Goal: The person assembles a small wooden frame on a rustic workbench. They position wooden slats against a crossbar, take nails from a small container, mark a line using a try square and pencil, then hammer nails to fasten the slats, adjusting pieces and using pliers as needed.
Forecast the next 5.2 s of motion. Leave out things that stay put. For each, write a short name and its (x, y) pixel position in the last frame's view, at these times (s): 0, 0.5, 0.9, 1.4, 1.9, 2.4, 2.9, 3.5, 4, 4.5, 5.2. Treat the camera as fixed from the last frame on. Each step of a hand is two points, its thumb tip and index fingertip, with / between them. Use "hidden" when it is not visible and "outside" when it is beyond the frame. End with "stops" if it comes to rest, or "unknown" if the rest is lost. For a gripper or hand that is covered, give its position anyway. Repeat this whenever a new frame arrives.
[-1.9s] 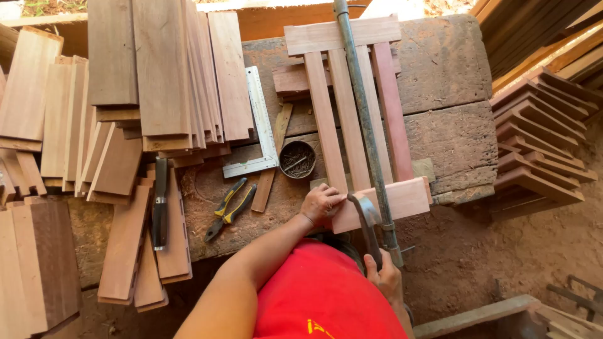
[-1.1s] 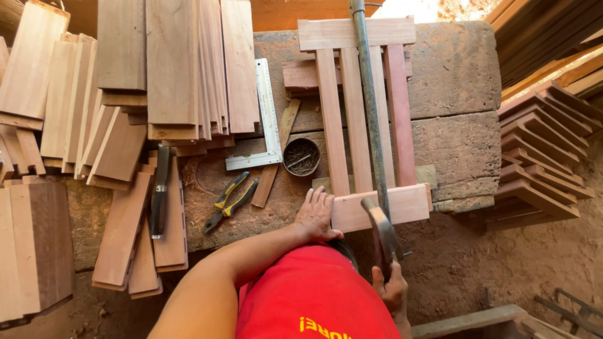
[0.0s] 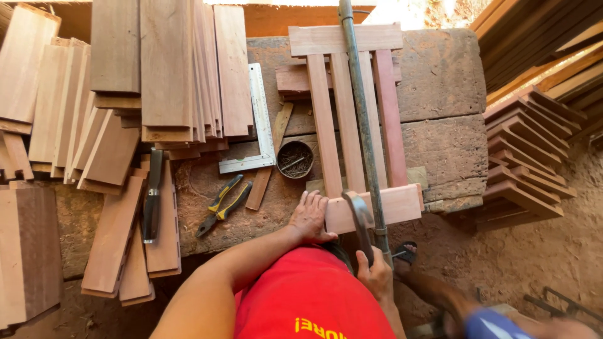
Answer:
claw hammer with dark handle: (363, 229) (371, 231) (366, 231) (362, 225) (358, 230) (359, 237) (358, 237) (359, 238) (358, 239) (372, 255) (372, 256)
left hand: (336, 236)/(325, 197) (335, 236)/(324, 197) (334, 236)/(325, 198) (333, 235)/(324, 198) (334, 235)/(324, 199) (282, 160)/(283, 161) (298, 152)/(296, 153) (295, 150)/(293, 151) (305, 160)/(307, 150) (347, 197)/(350, 197) (366, 194)/(365, 193)
right hand: (360, 255)/(366, 249) (363, 261)/(375, 253) (361, 259)/(367, 253) (362, 251)/(368, 253) (360, 256)/(364, 263) (355, 262)/(354, 273) (355, 262)/(353, 269) (355, 261)/(354, 269) (356, 261)/(353, 268) (366, 276)/(364, 285) (368, 278)/(363, 288)

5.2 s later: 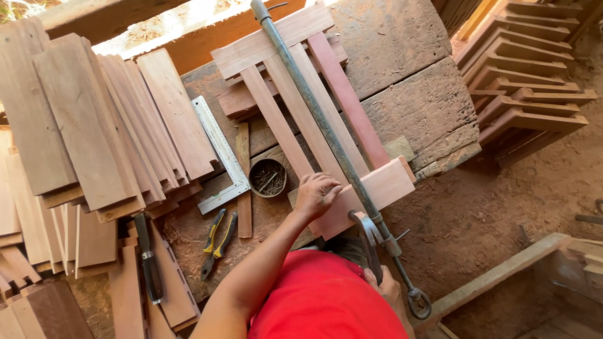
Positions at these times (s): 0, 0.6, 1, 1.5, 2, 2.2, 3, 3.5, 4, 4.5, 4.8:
claw hammer with dark handle: (368, 245) (368, 247) (367, 248) (368, 247) (372, 228) (368, 224) (400, 226) (382, 219) (375, 223) (360, 219) (361, 219)
left hand: (339, 188)/(338, 186) (341, 188)/(340, 189) (343, 189)/(340, 188) (343, 189)/(340, 188) (341, 193)/(344, 189) (340, 195)/(342, 191) (321, 166)/(317, 148) (333, 212)/(318, 163) stops
right hand: (368, 269)/(370, 279) (366, 271)/(370, 275) (366, 271)/(369, 275) (366, 272)/(369, 277) (371, 258)/(375, 251) (367, 253)/(371, 247) (391, 260)/(392, 258) (375, 252)/(379, 247) (368, 254)/(378, 242) (356, 247)/(363, 243) (358, 248)/(362, 246)

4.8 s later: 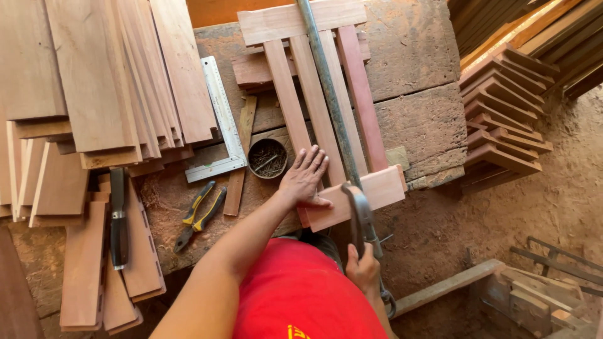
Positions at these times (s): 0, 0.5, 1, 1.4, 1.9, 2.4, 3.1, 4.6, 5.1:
claw hammer with dark handle: (358, 219) (362, 215) (366, 234) (363, 234) (363, 232) (372, 243) (367, 239) (391, 229) (393, 227)
left hand: (330, 207)/(324, 156) (330, 208)/(324, 156) (269, 161)/(269, 157) (282, 173)/(286, 161) (278, 168)/(278, 164) (280, 163)/(281, 162) (303, 148)/(304, 148) (282, 124)/(284, 121) (280, 163)/(276, 157)
right hand: (351, 248)/(354, 246) (357, 244)/(363, 243) (361, 259)/(361, 267) (357, 257)/(358, 266) (358, 255)/(357, 261) (370, 268)/(374, 277) (365, 262)/(365, 269) (385, 254)/(377, 266) (385, 250)/(379, 264)

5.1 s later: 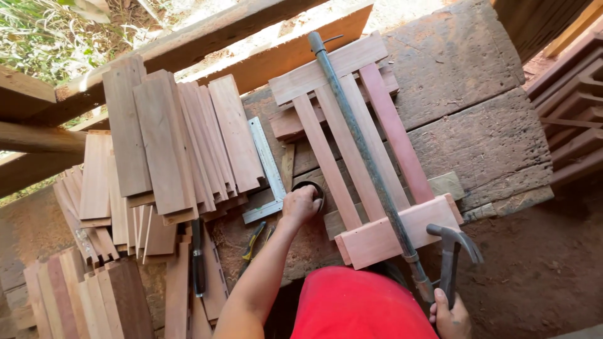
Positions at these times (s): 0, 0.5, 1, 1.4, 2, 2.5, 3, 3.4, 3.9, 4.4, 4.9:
left hand: (317, 201)/(313, 195) (303, 195)/(306, 189) (316, 197)/(313, 191) (309, 191)/(307, 193) (321, 188)/(318, 188) (397, 205)/(403, 200) (429, 198)/(428, 200) (423, 198)/(425, 200) (428, 201)/(432, 201) stops

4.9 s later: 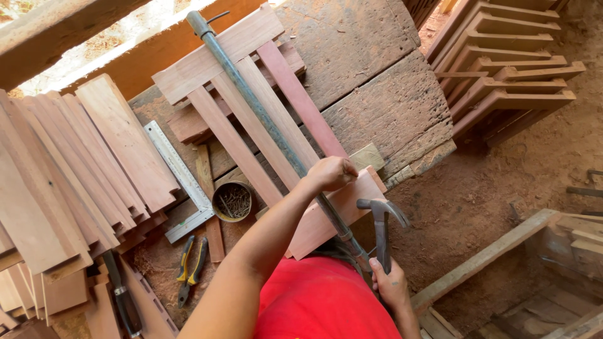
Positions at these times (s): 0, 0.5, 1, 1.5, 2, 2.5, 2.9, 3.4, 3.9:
claw hammer with dark handle: (382, 231) (379, 217) (382, 213) (398, 219) (379, 209) (392, 216) (395, 215) (367, 205) (373, 208)
left hand: (350, 178)/(355, 177) (353, 182)/(354, 181) (353, 181)/(354, 180) (323, 150)/(332, 149) (310, 157)/(317, 147) stops
right hand: (374, 261)/(371, 266) (378, 249)/(385, 243) (379, 246)/(386, 238) (387, 253)/(393, 246) (376, 243)/(379, 236) (380, 248)/(386, 242) (382, 248)/(388, 243) (368, 235)/(377, 235) (370, 242)/(379, 238)

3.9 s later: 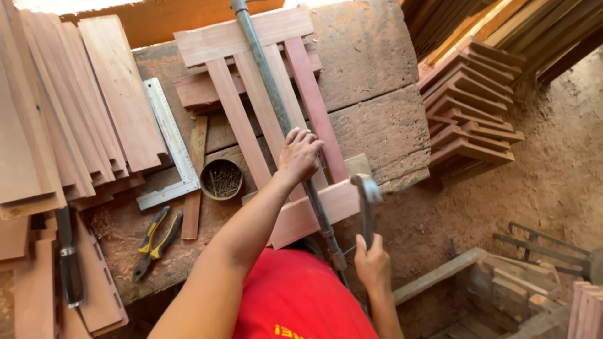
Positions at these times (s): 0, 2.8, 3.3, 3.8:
claw hammer with dark handle: (366, 210) hidden hidden (355, 180)
left hand: (314, 153)/(321, 144) (277, 243)/(256, 201) (187, 260)/(175, 253) (130, 280)/(121, 276)

